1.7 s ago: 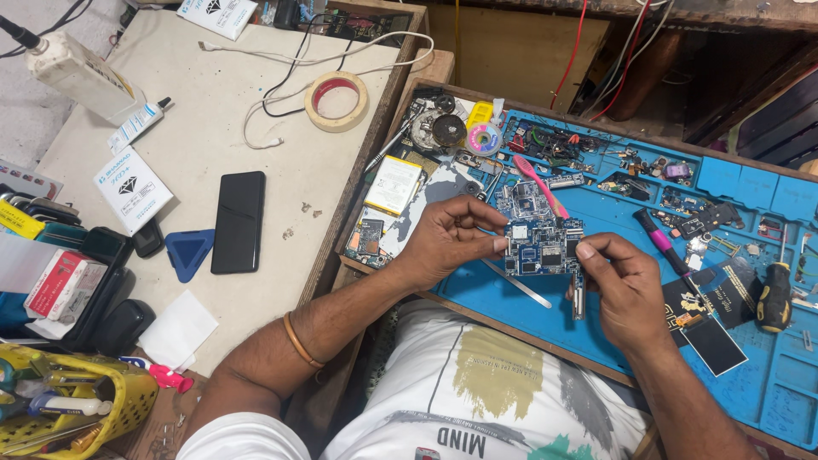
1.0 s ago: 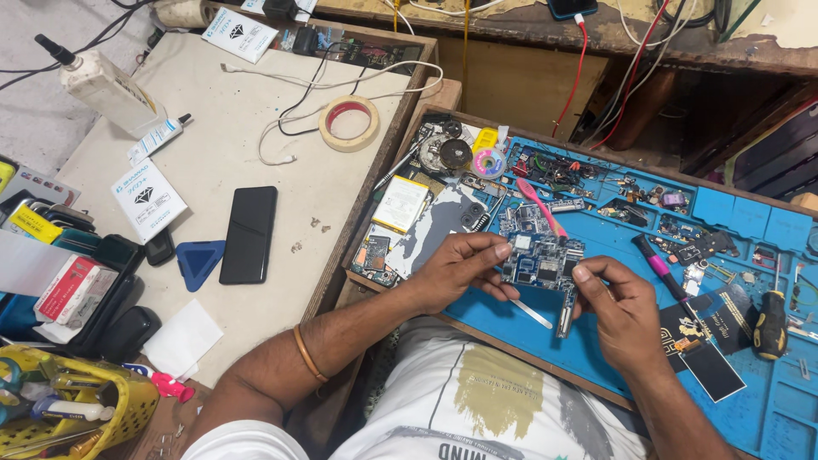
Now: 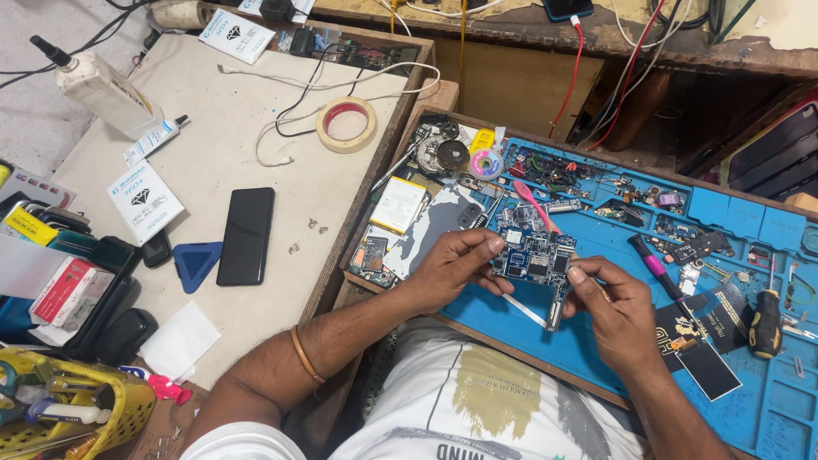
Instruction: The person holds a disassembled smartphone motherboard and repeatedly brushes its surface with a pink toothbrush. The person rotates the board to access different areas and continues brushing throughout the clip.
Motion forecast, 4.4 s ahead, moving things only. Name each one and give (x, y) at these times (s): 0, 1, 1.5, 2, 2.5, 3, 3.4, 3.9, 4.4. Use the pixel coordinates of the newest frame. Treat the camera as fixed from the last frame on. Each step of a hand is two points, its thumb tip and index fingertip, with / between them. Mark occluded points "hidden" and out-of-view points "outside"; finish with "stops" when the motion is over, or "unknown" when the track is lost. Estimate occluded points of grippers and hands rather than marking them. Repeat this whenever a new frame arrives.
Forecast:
blue smartphone motherboard: (533, 259) (531, 255) (516, 238) (514, 234) (511, 228) (505, 221) (498, 211) (501, 211) (492, 203)
pink toothbrush: (556, 231) (558, 228) (582, 225) (587, 224) (567, 241) (559, 248) (539, 258) (562, 263) (596, 248)
left hand: (494, 243)/(511, 257) (491, 240)/(506, 255) (473, 222)/(489, 232) (473, 221)/(490, 231) (468, 215)/(485, 219) (464, 211)/(482, 217) (459, 206)/(473, 220) (460, 207)/(479, 218) (453, 200)/(472, 213)
right hand: (576, 275)/(563, 267) (576, 275)/(563, 269) (584, 273)/(576, 259) (593, 273)/(581, 257) (584, 280)/(589, 247) (569, 279)/(570, 251) (555, 289)/(553, 262) (586, 290)/(585, 265) (620, 277)/(623, 254)

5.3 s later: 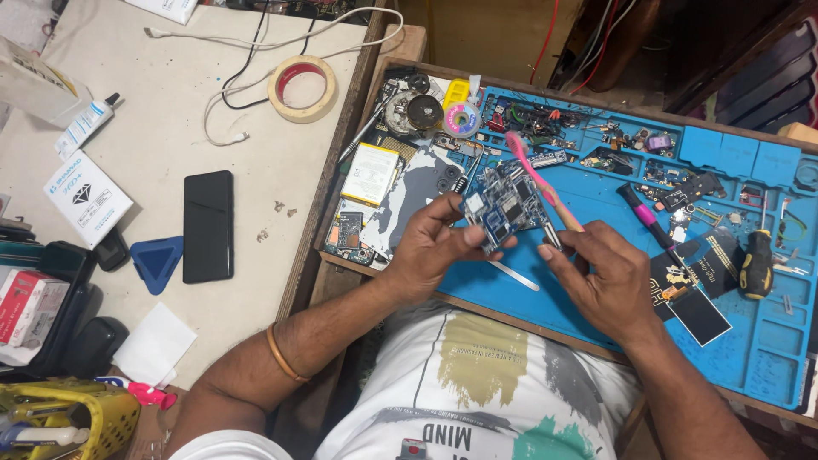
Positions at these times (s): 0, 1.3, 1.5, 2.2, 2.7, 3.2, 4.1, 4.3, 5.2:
blue smartphone motherboard: (504, 207) (414, 166) (407, 165) (405, 167) (412, 172) (406, 166) (409, 169) (412, 172) (426, 187)
pink toothbrush: (553, 199) (528, 221) (528, 226) (531, 225) (534, 223) (536, 228) (527, 226) (545, 217) (527, 233)
left hand: (476, 230)/(486, 210) (381, 190)/(427, 122) (368, 187)/(421, 123) (369, 188)/(418, 128) (374, 200)/(433, 136) (368, 189)/(422, 127) (361, 172)/(436, 132) (356, 175)/(441, 133) (372, 202)/(459, 154)
right hand: (543, 254)/(557, 238) (560, 257)/(550, 223) (560, 258)/(551, 226) (560, 258)/(555, 228) (563, 253)/(557, 226) (567, 258)/(564, 228) (561, 255)/(556, 227) (574, 249)/(571, 222) (556, 262)/(552, 233)

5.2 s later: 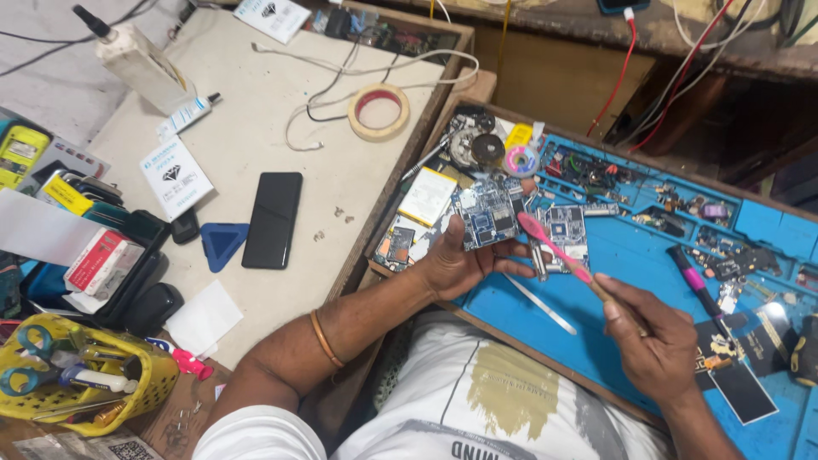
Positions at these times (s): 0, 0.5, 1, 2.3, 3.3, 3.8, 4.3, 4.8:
blue smartphone motherboard: (493, 213) (505, 234) (527, 246) (538, 269) (561, 283) (575, 290) (572, 287) (571, 259)
pink toothbrush: (582, 273) (562, 286) (558, 284) (594, 242) (590, 244) (602, 239) (593, 244) (544, 217)
left hand: (446, 218)/(526, 188) (450, 204)/(545, 223) (475, 213)/(563, 260) (515, 238)/(558, 279) (533, 254)/(554, 281) (538, 277)/(553, 282) (535, 273)/(552, 276) (527, 250)/(544, 258)
right hand: (608, 306)/(607, 277) (588, 313)/(587, 285) (584, 309)/(582, 282) (608, 290)/(592, 269) (599, 293)/(594, 283) (617, 285)/(604, 278) (610, 288)/(600, 287) (598, 294)/(592, 301)

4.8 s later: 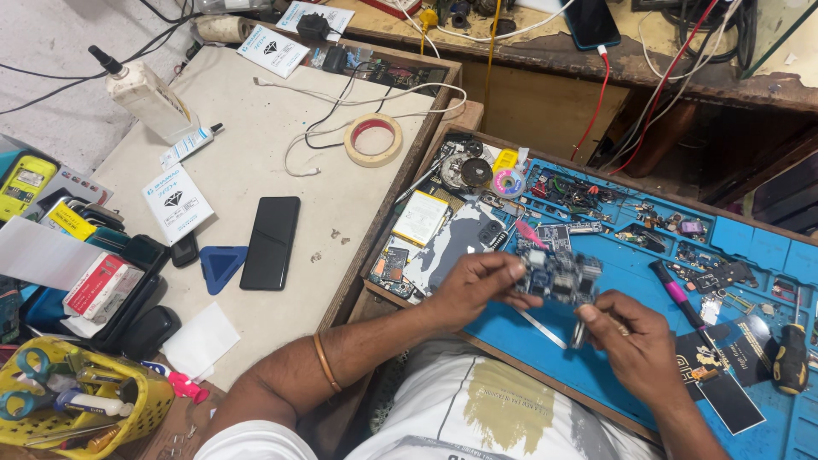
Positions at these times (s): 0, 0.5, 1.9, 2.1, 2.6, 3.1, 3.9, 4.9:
blue smartphone motherboard: (559, 277) (549, 257) (563, 293) (563, 293) (561, 294) (565, 297) (561, 298) (560, 307)
pink toothbrush: (533, 238) hidden (586, 261) (585, 261) (579, 265) (588, 259) (583, 260) (581, 263)
left hand: (517, 269)/(533, 277) (507, 252)/(521, 256) (520, 273)/(533, 276) (521, 277)/(534, 278) (522, 281)/(533, 287) (525, 290)/(538, 289) (524, 288)/(535, 287) (527, 292)/(537, 297)
right hand: (586, 311)/(581, 319) (580, 315)/(573, 318) (593, 303)/(592, 303) (594, 304)/(592, 305) (592, 306)/(590, 306) (606, 295)/(595, 306) (597, 303)/(593, 305) (596, 307)/(591, 309)

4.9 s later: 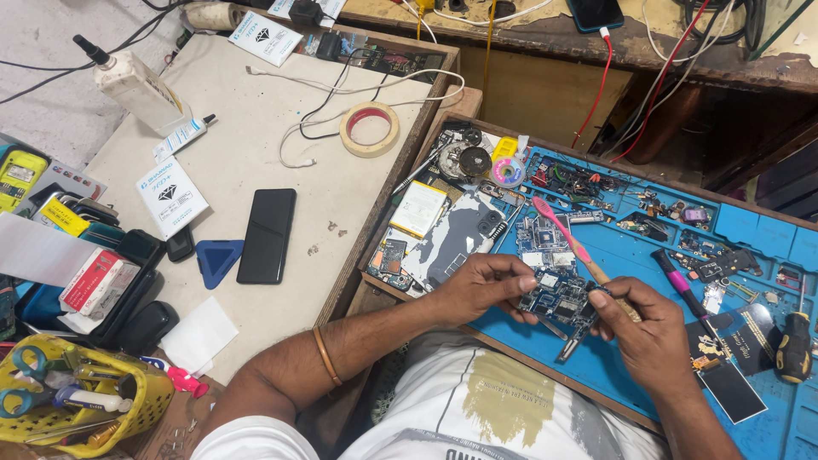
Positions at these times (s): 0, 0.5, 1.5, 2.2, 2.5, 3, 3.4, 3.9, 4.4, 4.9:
blue smartphone motherboard: (560, 298) (571, 301) (548, 242) (547, 244) (548, 246) (557, 269) (553, 268) (553, 258) (570, 303) (570, 303)
pink toothbrush: (582, 253) (587, 250) (599, 278) (599, 278) (600, 270) (618, 237) (617, 238) (599, 248) stops
left hand: (527, 283)/(537, 288) (537, 306)/(550, 314) (509, 243)/(532, 260) (501, 232)/(520, 244) (504, 239)/(515, 252) (523, 279)/(523, 279) (532, 290)/(537, 291) (523, 266)/(531, 272) (540, 310)/(534, 314) (542, 310)/(533, 313)
right hand: (596, 297)/(591, 300) (611, 288)/(598, 295) (583, 298)/(588, 295) (585, 297)/(588, 295) (588, 297)/(591, 294) (623, 283)/(619, 283) (620, 284)/(612, 286) (601, 290)/(602, 290) (613, 286)/(605, 291) (600, 294)/(601, 300)

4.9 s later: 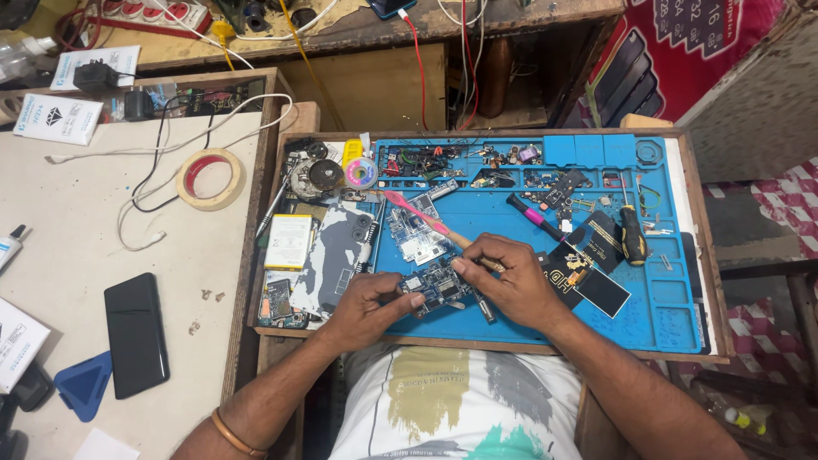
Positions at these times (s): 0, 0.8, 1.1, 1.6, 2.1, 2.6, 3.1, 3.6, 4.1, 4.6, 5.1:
blue smartphone motherboard: (438, 284) (401, 239) (406, 257) (412, 268) (403, 287) (397, 284) (407, 291) (399, 247) (414, 252) (421, 261) (423, 261)
pink toothbrush: (441, 227) (440, 218) (441, 216) (446, 214) (433, 228) (447, 213) (448, 215) (366, 220) (381, 209) (379, 229) (421, 237)
left hand: (418, 301)/(415, 306) (373, 259)/(382, 267) (390, 284)/(396, 281) (388, 284)/(393, 256) (388, 269)/(396, 281) (379, 264)/(385, 277) (388, 274)/(403, 268) (362, 253)/(372, 246) (383, 267)/(385, 267) (390, 282)/(387, 287) (394, 286)/(392, 290)
right hand: (456, 267)/(462, 269) (450, 265)/(455, 257) (453, 262)/(455, 253) (456, 261)/(460, 252) (444, 276)/(449, 263) (450, 273)/(454, 248) (459, 265)/(459, 252) (435, 300)/(431, 282) (453, 279)/(445, 275) (458, 279)/(455, 280) (459, 279)/(458, 278)

